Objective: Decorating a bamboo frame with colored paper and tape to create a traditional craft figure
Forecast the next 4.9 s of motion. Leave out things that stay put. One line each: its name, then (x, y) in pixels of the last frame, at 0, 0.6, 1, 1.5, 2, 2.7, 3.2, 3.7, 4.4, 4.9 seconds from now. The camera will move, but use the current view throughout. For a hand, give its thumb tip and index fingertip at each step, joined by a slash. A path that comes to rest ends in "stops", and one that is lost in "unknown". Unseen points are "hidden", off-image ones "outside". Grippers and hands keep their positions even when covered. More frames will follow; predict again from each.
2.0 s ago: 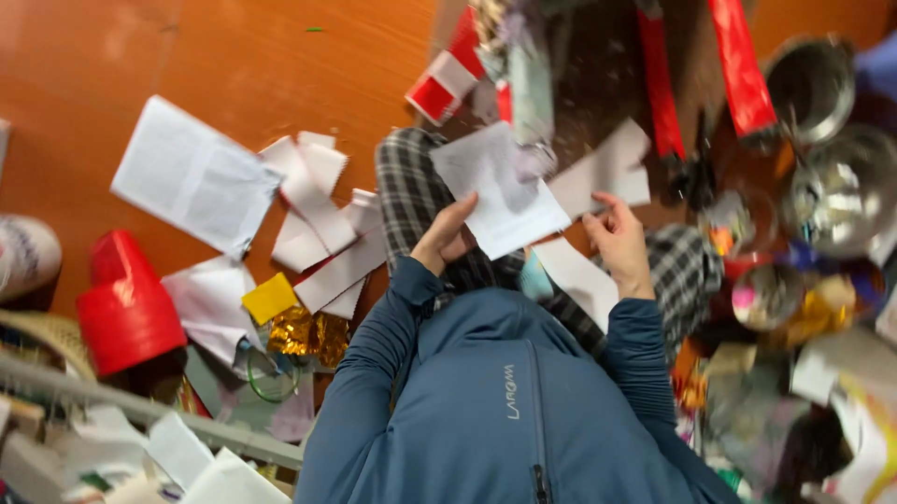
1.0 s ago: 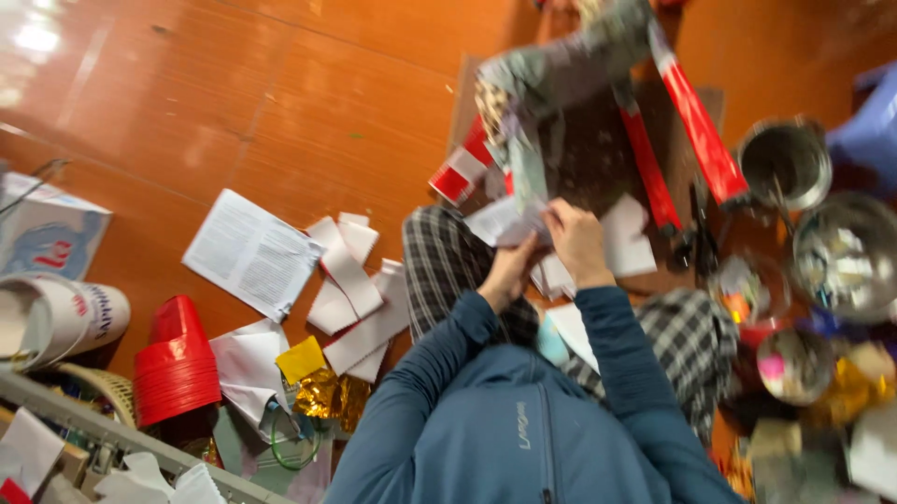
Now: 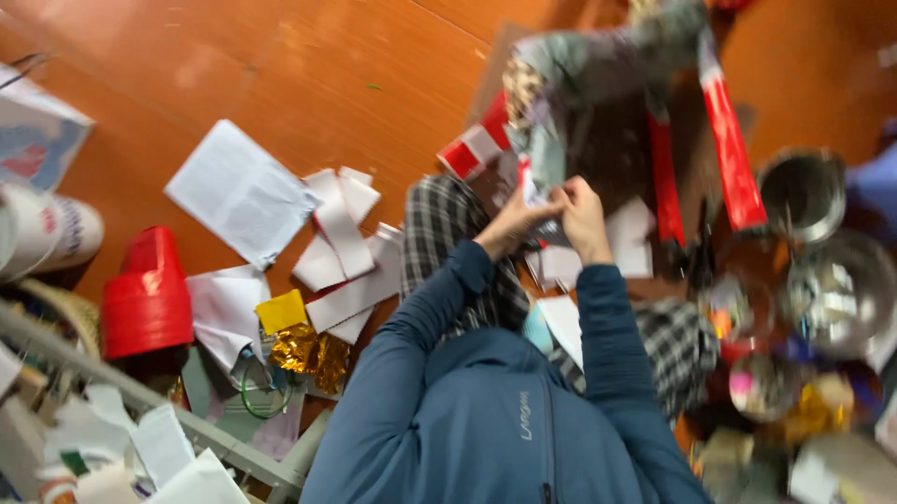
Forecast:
white paper sheet: (541, 207) (544, 221) (543, 219) (552, 220) (543, 225) (537, 218) (531, 224) (522, 214) (496, 219) (505, 217)
paper-covered bamboo horse figure: (596, 67) (591, 84) (586, 70) (597, 77) (602, 71) (590, 75) (576, 75) (562, 67) (632, 69) (630, 65)
left hand: (571, 207)/(555, 179) (551, 199)/(536, 183) (549, 202)/(531, 184) (552, 205)/(535, 186) (548, 212)/(535, 193) (540, 202)/(533, 191) (532, 197)/(536, 187) (537, 201)/(528, 184) (501, 182)/(496, 195) (509, 183)/(517, 165)
right hand: (551, 186)/(556, 190) (539, 190)/(548, 198) (553, 246)/(553, 238) (549, 233)/(538, 250) (584, 181)/(560, 198) (549, 201)/(578, 190) (526, 156)/(558, 125) (564, 160)/(562, 142) (510, 240)/(522, 199) (738, 362)/(727, 364)

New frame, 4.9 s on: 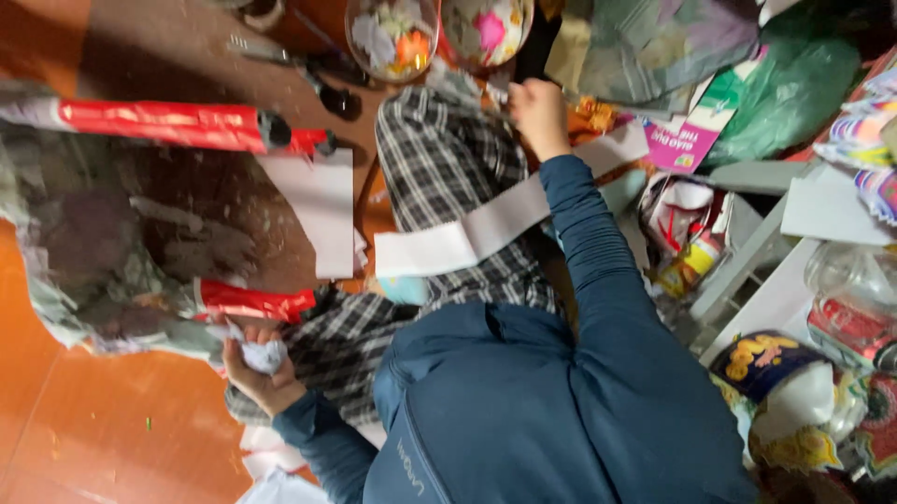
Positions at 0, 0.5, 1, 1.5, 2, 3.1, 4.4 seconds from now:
white paper sheet: (261, 353) (263, 352) (263, 353) (190, 373) stops
black paper sheet: hidden (550, 74) (570, 80) (377, 210) (350, 251) (328, 274) (406, 253)
second black paper sheet: hidden hidden hidden hidden hidden (312, 358) (484, 134)
gold foil piece: (559, 17) (559, 17) (559, 17) (559, 17) (559, 17) (559, 17) outside
paper-covered bamboo horse figure: (70, 231) (75, 211) (78, 226) (39, 234) stops
left hand: (228, 337)/(216, 313) (233, 340)/(222, 315) (231, 334)/(239, 322) (246, 348)/(223, 331) (339, 306)/(336, 283) (313, 304)/(322, 286) (372, 273)/(374, 251)
right hand: (510, 94)/(511, 105) (544, 94)/(547, 96) (556, 94)/(567, 114) (358, 272)/(389, 264) (329, 342)/(347, 327) (391, 255)/(370, 235) (521, 6)/outside

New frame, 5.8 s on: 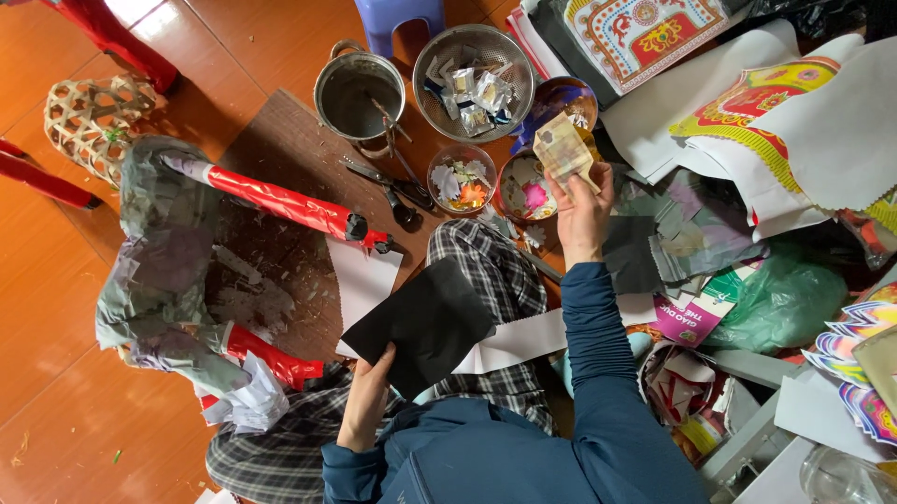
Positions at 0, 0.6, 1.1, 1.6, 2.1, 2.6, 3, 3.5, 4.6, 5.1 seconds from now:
white paper sheet: (252, 398) (252, 398) (252, 398) (252, 398) (252, 398) (264, 419) (289, 367) hidden (289, 379) hidden
black paper sheet: (419, 326) (418, 324) (419, 322) (414, 331) (381, 351) (336, 364) (333, 342) (352, 341) (362, 318) (343, 336)
tan paper banknote: (562, 148) (539, 165) (579, 113) (606, 109) stops
paper-covered bamboo horse figure: (157, 252) (157, 252) (157, 252) (157, 252) (157, 252) (157, 252) (201, 242) (211, 242) (193, 279) (185, 281)
left hand: (388, 349)/(400, 340) (386, 347)/(398, 341) (387, 348)/(398, 338) (382, 349)/(388, 342) (342, 368)/(366, 350) (316, 383)/(354, 341) (341, 339)/(336, 331) (335, 324)/(329, 315) (338, 317)/(331, 319) (329, 323)/(328, 321)
right hand: (571, 180)/(586, 165) (544, 190)/(545, 204) (562, 153)/(551, 141) (416, 297)/(436, 301) (387, 320)/(376, 300) (344, 358)/(351, 347) (326, 335)/(337, 330) (335, 336)/(339, 335) (339, 332)/(345, 325) (301, 318)/(306, 272)

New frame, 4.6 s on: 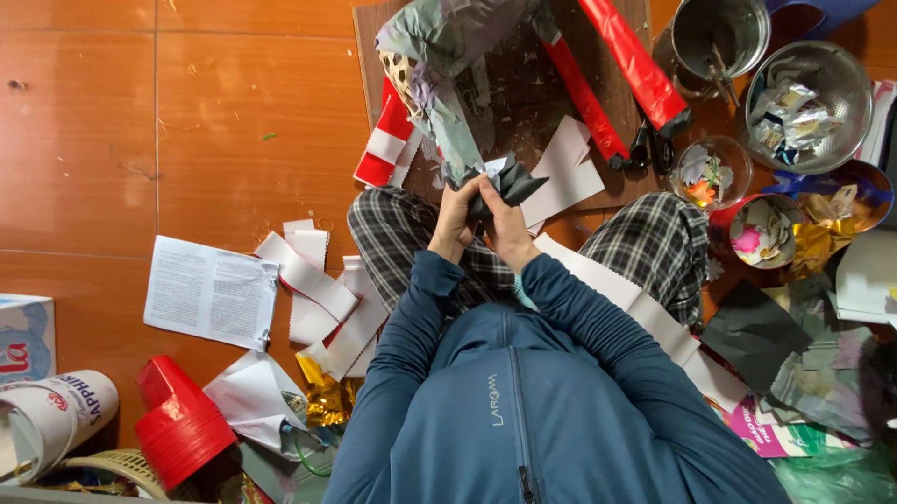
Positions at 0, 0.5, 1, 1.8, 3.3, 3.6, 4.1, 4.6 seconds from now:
black paper sheet: (502, 189) (479, 189) (461, 193) (449, 193) (434, 198) (435, 195) (427, 204) (435, 183)
long red and white paper strip: (628, 297) (628, 297) (628, 297) (628, 297) (592, 204) (773, 64) (661, 67) (697, 97)
paper-covered bamboo horse figure: (455, 28) (448, 25) (434, 25) outside (457, 8) outside outside outside
left hand: (485, 172)/(472, 169) (481, 169)/(472, 168) (465, 178)/(474, 166) (459, 171)/(450, 169) (445, 178)/(443, 179) (446, 175)/(447, 178) (434, 188)/(443, 192) (444, 161)/(449, 163)
right hand: (483, 182)/(482, 183) (470, 144)/(499, 112) (429, 130)/(449, 85) (459, 219)/(468, 148) (607, 203)/(597, 194) (761, 14)/(767, 15) (654, 19)/(665, 17) (712, 24)/outside

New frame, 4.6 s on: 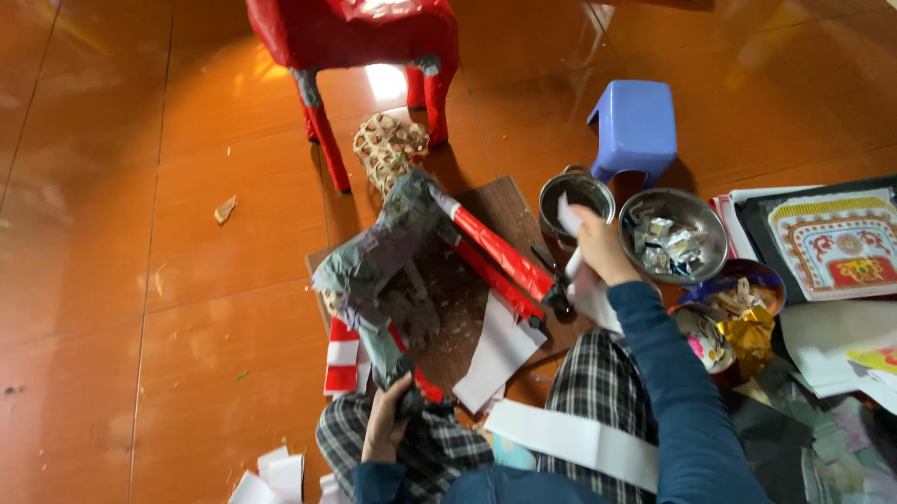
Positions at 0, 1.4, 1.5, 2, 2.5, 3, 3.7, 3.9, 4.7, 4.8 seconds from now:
long red and white paper strip: (589, 287) (503, 387) (503, 388) (503, 379) (512, 376) (520, 372) (525, 393) (513, 390) (499, 383) (488, 384)
paper-covered bamboo horse figure: (381, 245) (392, 252) (392, 252) (392, 252) (392, 252) (392, 252) (397, 267) (389, 268) (389, 252) (388, 250)
left hand: (408, 378)/(414, 376) (397, 379)/(400, 378) (408, 379)/(408, 384) (403, 387)/(405, 394) (406, 390)/(391, 384) (425, 378)/(418, 365) (404, 389)/(424, 398) (375, 382)/(413, 406) (401, 397)/(365, 383) (390, 401)/(346, 394)
right hand: (578, 228)/(568, 210) (430, 399)/(403, 389) (440, 399)/(412, 382) (456, 367)/(467, 374) (454, 369)/(461, 363) (453, 365)/(457, 362) (402, 407)/(415, 357) (392, 389)/(412, 340) (393, 379)/(398, 360) (394, 378)/(402, 354)

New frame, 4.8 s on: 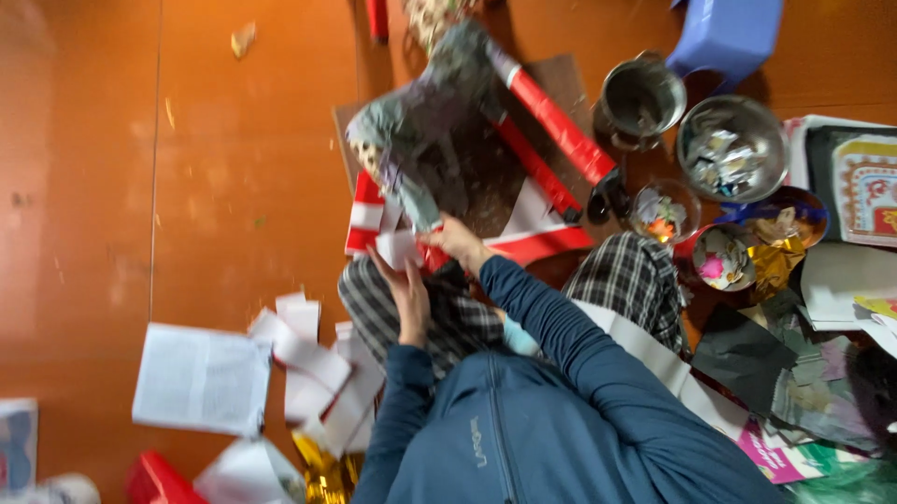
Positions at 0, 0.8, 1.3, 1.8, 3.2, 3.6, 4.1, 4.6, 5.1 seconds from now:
long red and white paper strip: (512, 249) (503, 179) (485, 212) (488, 209) (388, 192) (462, 186) (473, 209) (462, 216) (403, 244)
paper-covered bamboo horse figure: (421, 105) (423, 121) (427, 110) (422, 109) (432, 109) (432, 98) (414, 127) (420, 118) (415, 112)
left hand: (409, 256)/(366, 244) (431, 239)/(426, 234) (461, 241)/(450, 240) (441, 245)/(433, 239) (436, 198)/(412, 174) (443, 227)/(403, 214) (447, 236)/(410, 232) (456, 241)/(412, 221) (401, 243)/(368, 237)
right hand: (411, 242)/(420, 221) (455, 221)/(460, 233) (476, 217)/(482, 217) (434, 229)/(434, 236) (421, 254)/(425, 247) (436, 208)/(446, 203) (524, 202)/(519, 219) (397, 226)/(426, 238) (397, 220)/(409, 226)

